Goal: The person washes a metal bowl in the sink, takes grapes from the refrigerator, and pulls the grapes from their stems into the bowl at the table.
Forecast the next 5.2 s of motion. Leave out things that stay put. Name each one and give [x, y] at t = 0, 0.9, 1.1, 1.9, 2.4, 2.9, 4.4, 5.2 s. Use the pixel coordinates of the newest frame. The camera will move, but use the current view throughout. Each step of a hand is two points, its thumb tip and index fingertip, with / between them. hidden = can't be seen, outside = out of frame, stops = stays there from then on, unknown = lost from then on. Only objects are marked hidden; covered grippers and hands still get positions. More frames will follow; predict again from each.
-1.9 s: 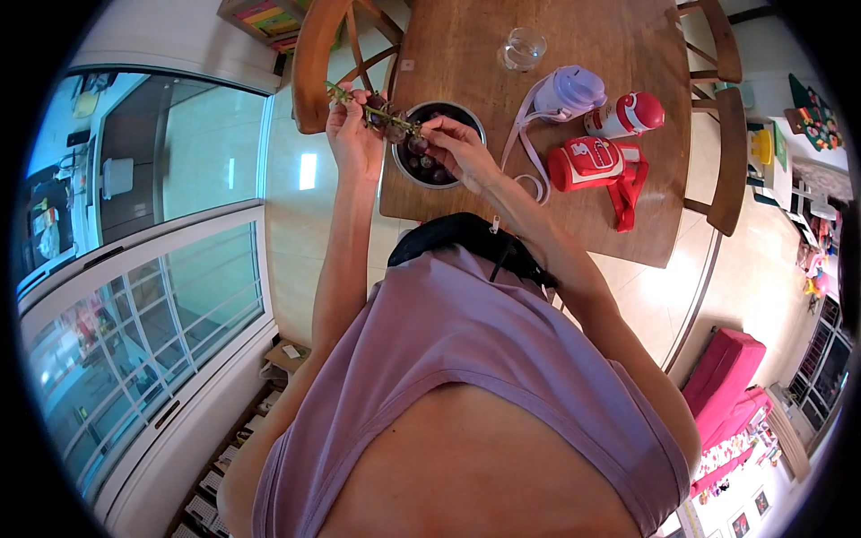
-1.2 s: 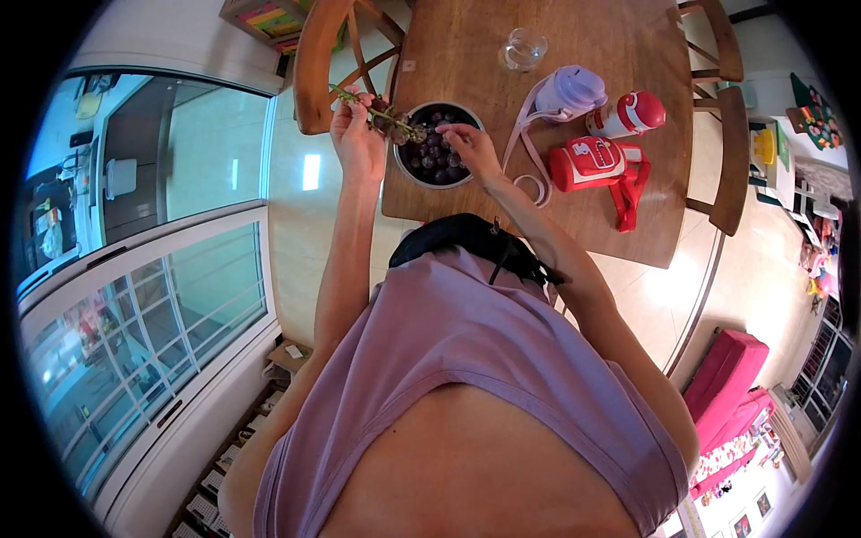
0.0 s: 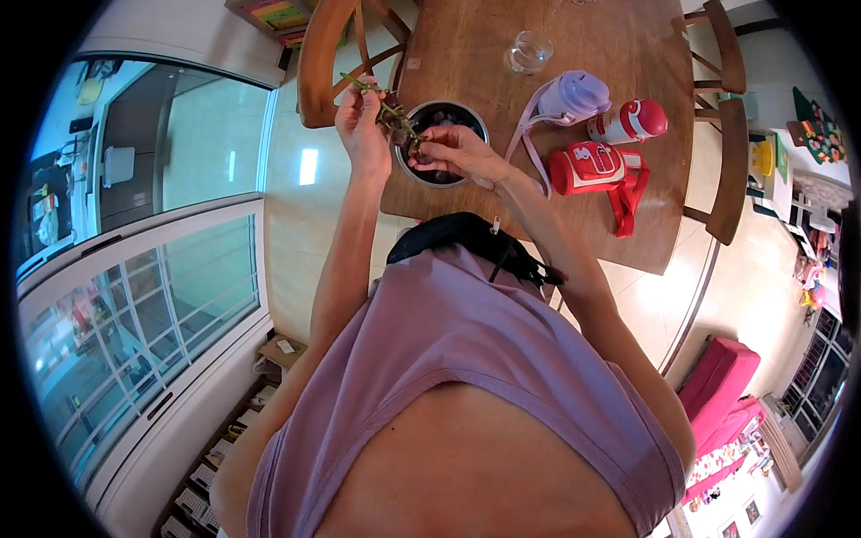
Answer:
bunch of red grapes on a green stem: [391, 117] [394, 117] [393, 116] [394, 94] [385, 88] [418, 117] stops
left hand: [372, 89]/[373, 81] [372, 90]/[372, 80] [366, 90]/[366, 79] [362, 72]/[362, 66] [345, 65]/[350, 53] [402, 86]/[403, 63] [381, 99]/[401, 99] [384, 104]/[405, 107]
right hand: [422, 146]/[416, 150] [426, 141]/[418, 141] [428, 142]/[416, 143] [428, 140]/[409, 123] [436, 131]/[431, 131] [448, 87]/[412, 91] [429, 100]/[430, 89] [436, 99]/[435, 93]

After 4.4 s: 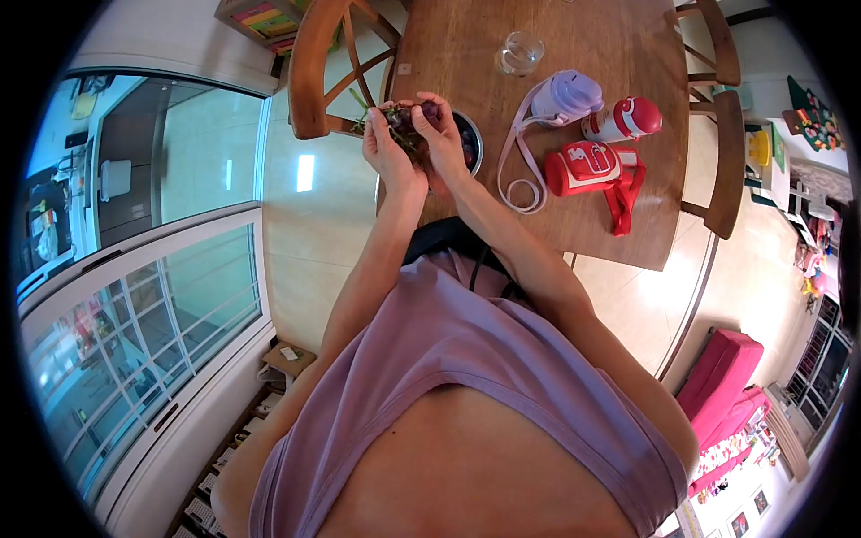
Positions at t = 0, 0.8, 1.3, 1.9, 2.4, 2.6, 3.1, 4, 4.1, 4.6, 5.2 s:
bunch of red grapes on a green stem: [404, 126] [404, 128] [408, 128] [389, 118] [397, 118] [399, 121] [398, 124] [404, 147] [404, 147] [406, 150] [412, 142]
left hand: [372, 110]/[392, 109] [375, 114]/[396, 117] [376, 114]/[395, 111] [353, 97]/[372, 92] [367, 92]/[383, 90] [363, 96]/[382, 94] [371, 110]/[378, 106] [386, 135]/[396, 137] [382, 135]/[395, 136] [391, 137]/[390, 133] [392, 123]/[399, 120]
right hand: [419, 108]/[420, 97] [427, 107]/[426, 101] [429, 116]/[436, 104] [406, 125]/[404, 111] [418, 121]/[411, 116] [417, 119]/[410, 115] [424, 121]/[419, 115] [422, 157]/[422, 148] [423, 163]/[423, 151] [423, 152]/[419, 149] [428, 153]/[425, 141]

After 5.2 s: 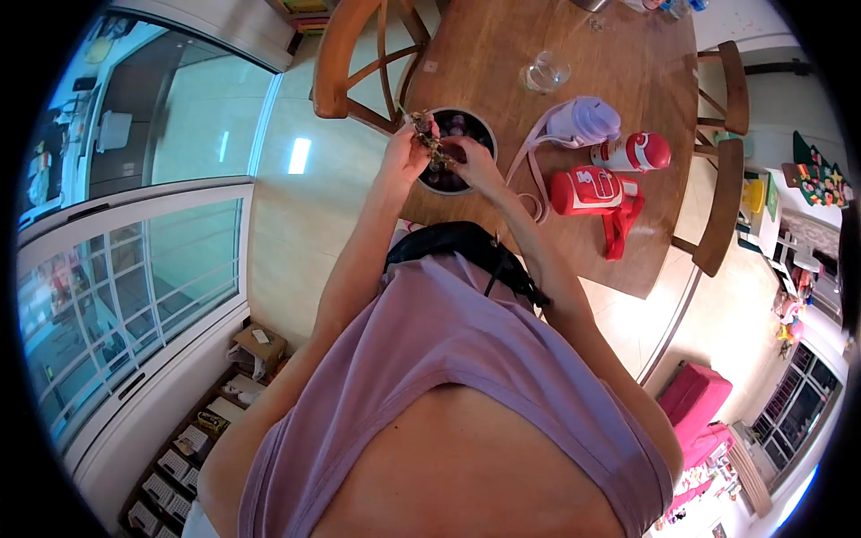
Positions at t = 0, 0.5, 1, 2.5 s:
bunch of red grapes on a green stem: [430, 140] [438, 143] [441, 147] [402, 148]
left hand: [415, 118]/[422, 115] [423, 120]/[436, 118] [429, 126]/[437, 127] [393, 132]/[404, 132]
right hand: [445, 153]/[443, 141] [432, 133]/[450, 121] [436, 143]/[454, 136] [477, 140]/[493, 160]

